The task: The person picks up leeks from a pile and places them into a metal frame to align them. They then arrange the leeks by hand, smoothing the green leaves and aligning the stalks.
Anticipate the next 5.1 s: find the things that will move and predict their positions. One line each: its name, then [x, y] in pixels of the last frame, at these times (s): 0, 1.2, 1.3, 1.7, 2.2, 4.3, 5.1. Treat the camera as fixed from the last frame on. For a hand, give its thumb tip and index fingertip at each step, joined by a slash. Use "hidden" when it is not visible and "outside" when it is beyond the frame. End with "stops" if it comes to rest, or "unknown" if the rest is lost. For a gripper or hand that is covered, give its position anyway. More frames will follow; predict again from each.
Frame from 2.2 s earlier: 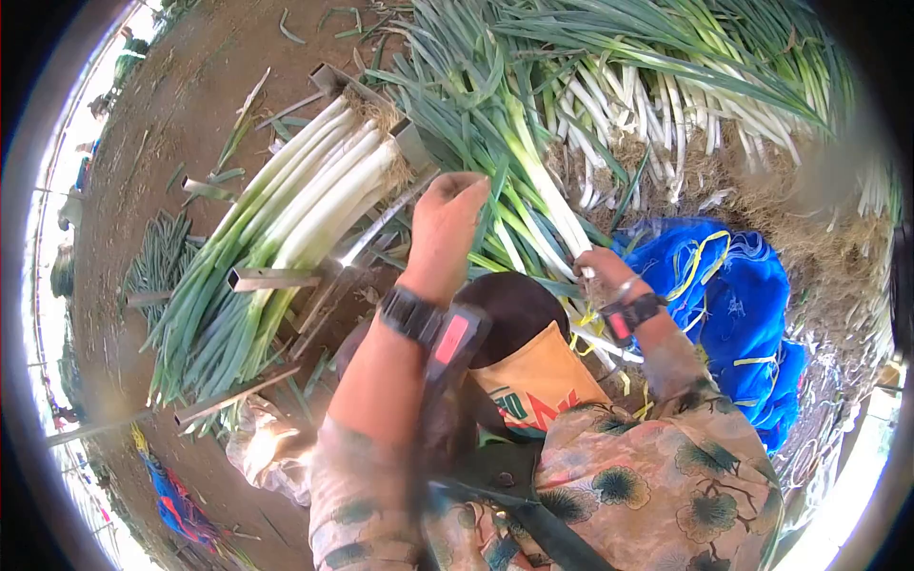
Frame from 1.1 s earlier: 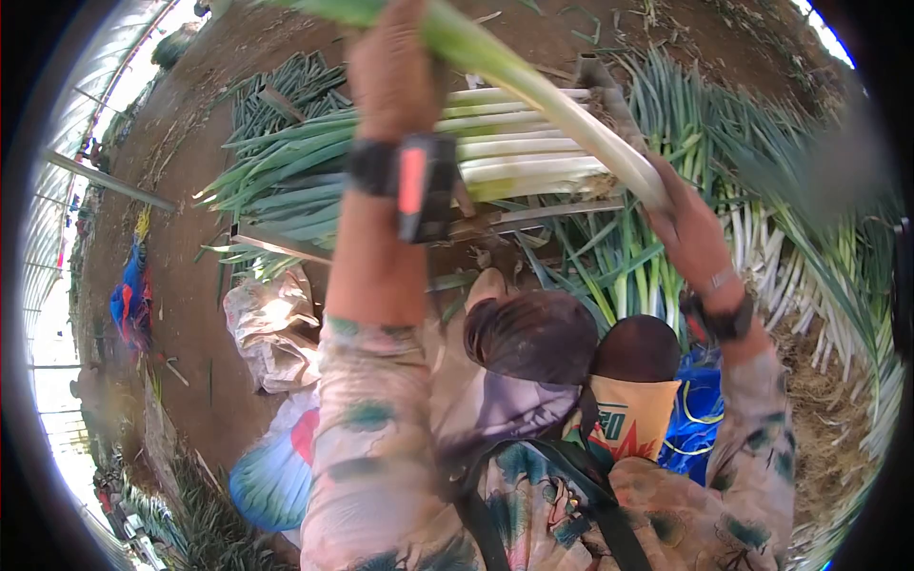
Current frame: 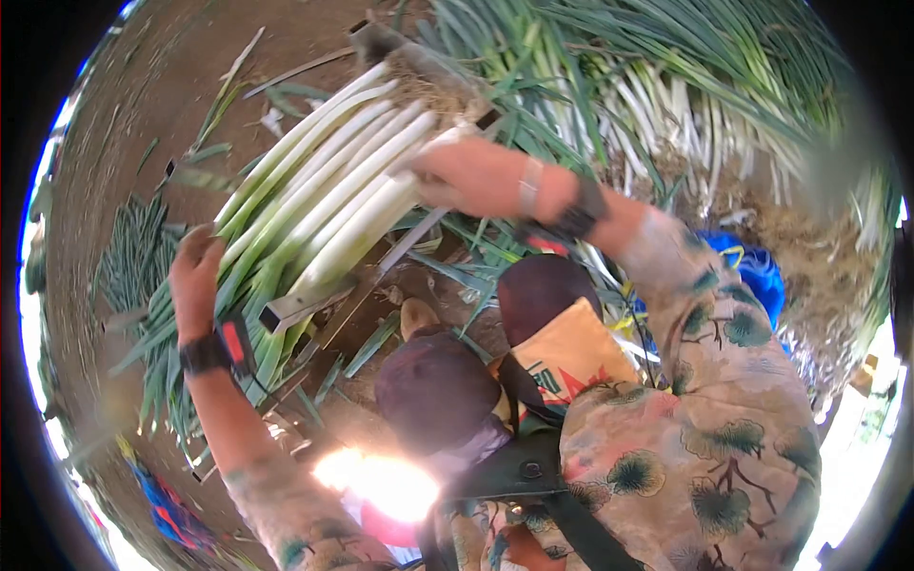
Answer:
pair of leeks: hidden [606, 155] [644, 160] [660, 162] [637, 167] [225, 125] [269, 182]
left hand: [221, 244]/[216, 229] [618, 238]/[610, 229] [642, 252]/[635, 244] [754, 299]/[734, 277] [708, 263]/[706, 247] unknown
right hand: [427, 192]/[407, 172] [661, 238]/[668, 226] [694, 253]/[702, 240] [714, 318]/[729, 281] [723, 300]/[717, 271] [617, 357]/[627, 281] [369, 110]/[367, 106]

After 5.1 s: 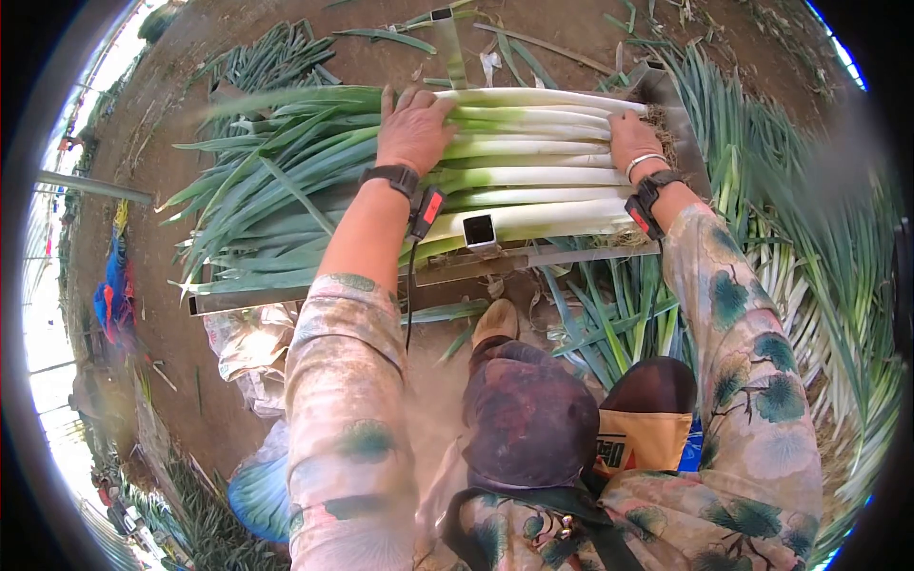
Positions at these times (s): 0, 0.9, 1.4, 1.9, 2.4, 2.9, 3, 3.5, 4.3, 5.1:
pair of leeks: [464, 107] [422, 115] [414, 115] [414, 114] [406, 113] [420, 111] [446, 102] stops
pair of thick leeks: hidden hidden hidden hidden hidden hidden hidden hidden [729, 208] [747, 254]
left hand: [449, 127]/[450, 103] [368, 106]/[362, 102] [282, 174]/[273, 163] [364, 122]/[368, 102] [303, 136]/[297, 135] [311, 172]/[312, 159] [312, 171]/[316, 160] [681, 230]/[688, 169] [752, 366]/[748, 356] [753, 403]/[746, 396]
right hand: [619, 130]/[616, 125] [595, 131]/[605, 130] [598, 130]/[607, 130] [600, 127]/[609, 129] [603, 129]/[610, 129] [606, 124]/[608, 128] [606, 123]/[607, 128] [720, 234]/[714, 223] [708, 276]/[721, 273] [769, 339]/[756, 332]

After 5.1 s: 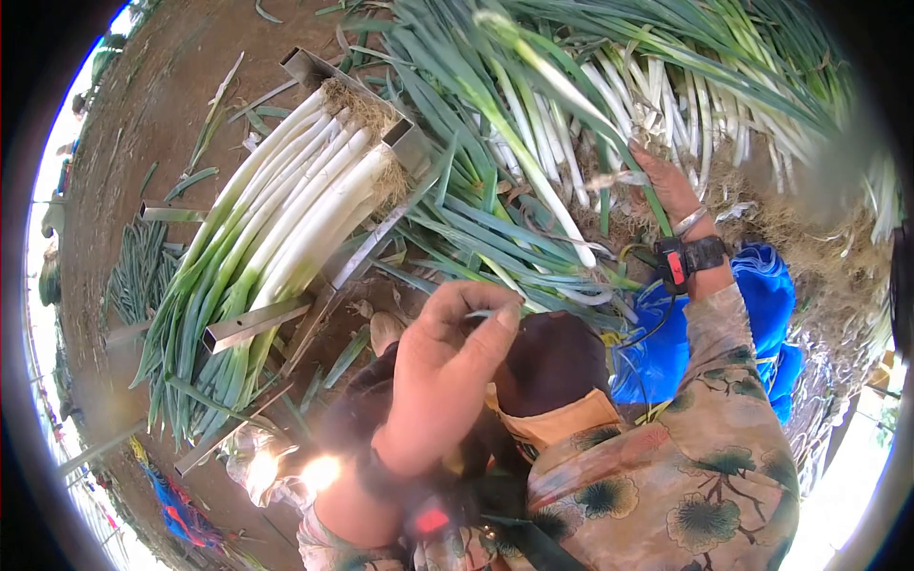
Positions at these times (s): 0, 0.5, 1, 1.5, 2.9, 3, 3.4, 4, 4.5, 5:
pair of thick leeks: [523, 100] [510, 132] [496, 111] [524, 164] [176, 243] [144, 305] [239, 303] [252, 310] stops
left hand: [508, 314]/[512, 301] [501, 270]/[496, 258] [528, 190]/[538, 214] [546, 148]/[575, 159] [105, 319]/[107, 292] [92, 372]/[88, 346] [219, 323]/[223, 324] [236, 291]/[231, 290] [247, 291]/[235, 281] [239, 313]/[229, 293]
right hand: [628, 158]/[613, 161] [552, 246]/[565, 234] [607, 260]/[594, 258] [673, 459]/[660, 416] [445, 291]/[415, 224] [339, 274]/[305, 220] [337, 188]/[316, 165] [321, 193]/[321, 165] [322, 200]/[319, 166] [330, 199]/[320, 175]

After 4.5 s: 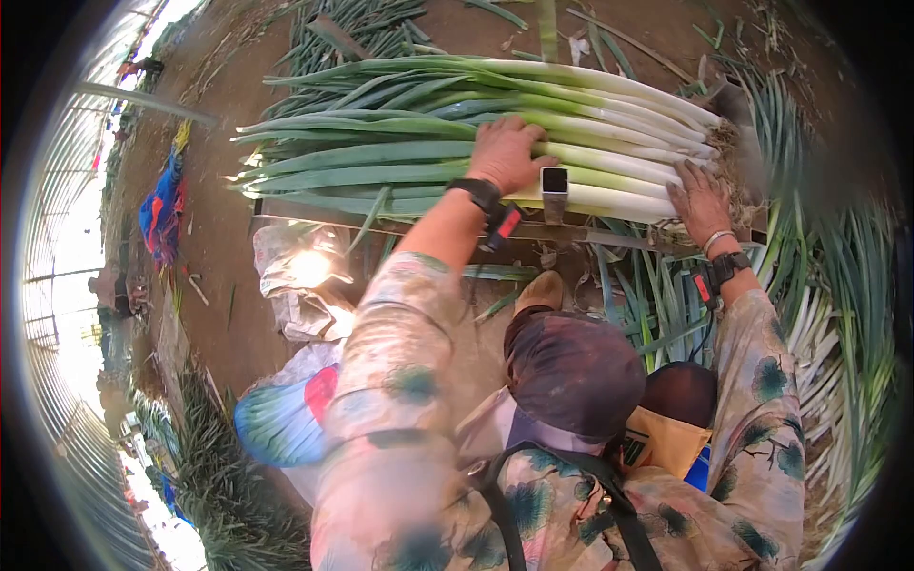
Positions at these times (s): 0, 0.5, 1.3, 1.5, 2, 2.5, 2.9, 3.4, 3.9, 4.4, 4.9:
pair of thick leeks: [500, 160] [504, 167] [501, 174] [488, 181] [512, 172] [550, 175] [550, 175] [550, 175] [550, 175] hidden hidden
single leek with broad leaves: hidden hidden hidden hidden hidden hidden [773, 252] [773, 252] [760, 289] [793, 411] [665, 285]
left hand: [551, 162]/[541, 139] [521, 164]/[523, 139] [488, 158]/[480, 156] [390, 154]/[382, 164] [486, 188]/[493, 181] [496, 162]/[480, 158] [469, 168]/[467, 156] [462, 171]/[460, 161] [466, 168]/[462, 157] [475, 102]/[475, 91] [674, 318]/[707, 309]
right hand: [668, 190]/[680, 164] [682, 202]/[688, 178] [674, 218]/[686, 206] [674, 217]/[687, 206] [682, 215]/[690, 212] [712, 388]/[712, 386] [746, 334]/[748, 332] [739, 326]/[739, 330] [717, 372]/[715, 372] [706, 534]/[708, 506] [738, 454]/[763, 427]

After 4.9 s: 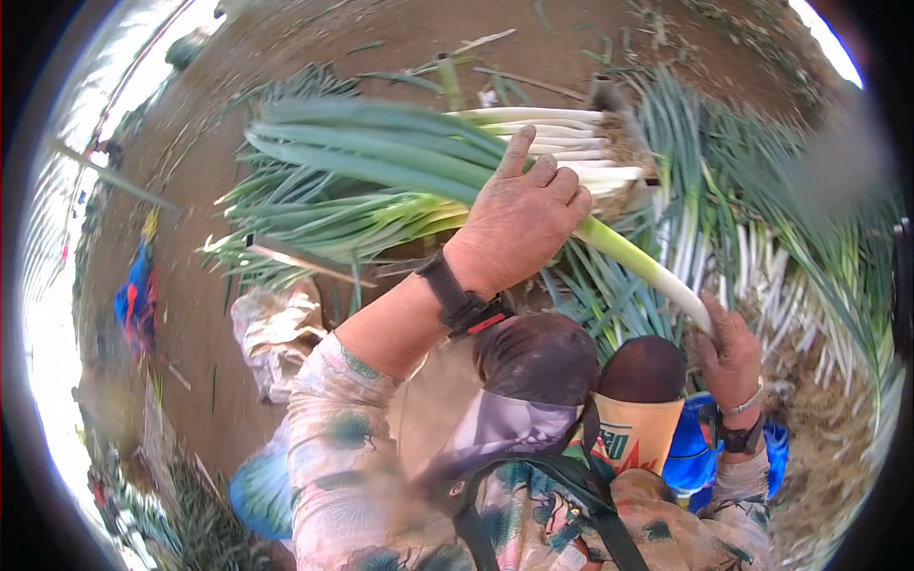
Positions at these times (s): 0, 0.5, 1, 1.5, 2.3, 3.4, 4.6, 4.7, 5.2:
single leek with broad leaves: [560, 214] [406, 111] [454, 116] [500, 108] hidden hidden hidden hidden hidden
single thick leek: hidden hidden hidden [705, 214] [728, 220] [393, 113] hidden hidden hidden
left hand: [561, 216]/[583, 200] [372, 120]/[388, 99] [429, 123]/[435, 105] [427, 133]/[435, 123] [453, 151]/[465, 134] [361, 115]/[373, 93] [448, 90]/[447, 73] [502, 70]/[502, 50] [755, 300]/[764, 287]
right hand: [703, 336]/[707, 295] [566, 130]/[567, 117] [568, 111]/[566, 104] [722, 252]/[716, 258] [694, 319]/[703, 316] [596, 148]/[597, 131] [645, 149]/[636, 142] [681, 195]/[673, 189] [806, 349]/[808, 350]

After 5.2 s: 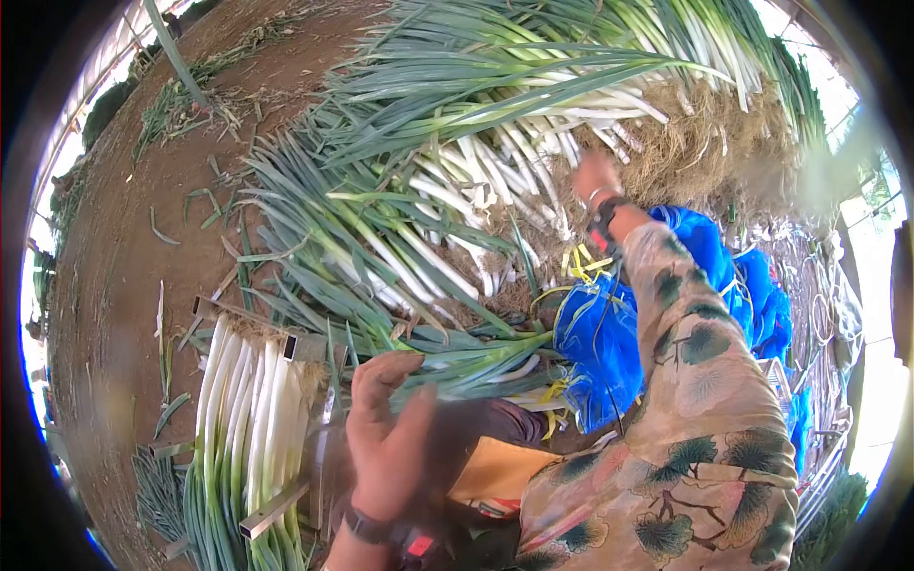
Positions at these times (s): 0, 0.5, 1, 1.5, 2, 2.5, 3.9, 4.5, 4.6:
bunch of several leeks: [521, 108] [513, 121] [466, 212] [389, 315] [364, 313] [288, 328] [307, 325] [306, 347] [304, 348]
thin leek: hidden hidden [525, 189] [469, 314] [487, 277] [530, 239] [531, 351] stops
left hand: [417, 392]/[408, 364] [423, 361]/[416, 348] [411, 358]/[404, 350] [381, 302]/[405, 295] [350, 313]/[344, 301] [262, 347]/[266, 332] [278, 350]/[278, 341] [271, 358]/[273, 327] [274, 364]/[285, 332]
right hand: [580, 167]/[583, 163] [604, 123]/[601, 105] [533, 282]/[533, 267] [494, 416]/[475, 387] [571, 386]/[550, 359] [631, 338]/[632, 335] [514, 342]/[498, 323] [506, 408]/[485, 408] [507, 415]/[493, 409]

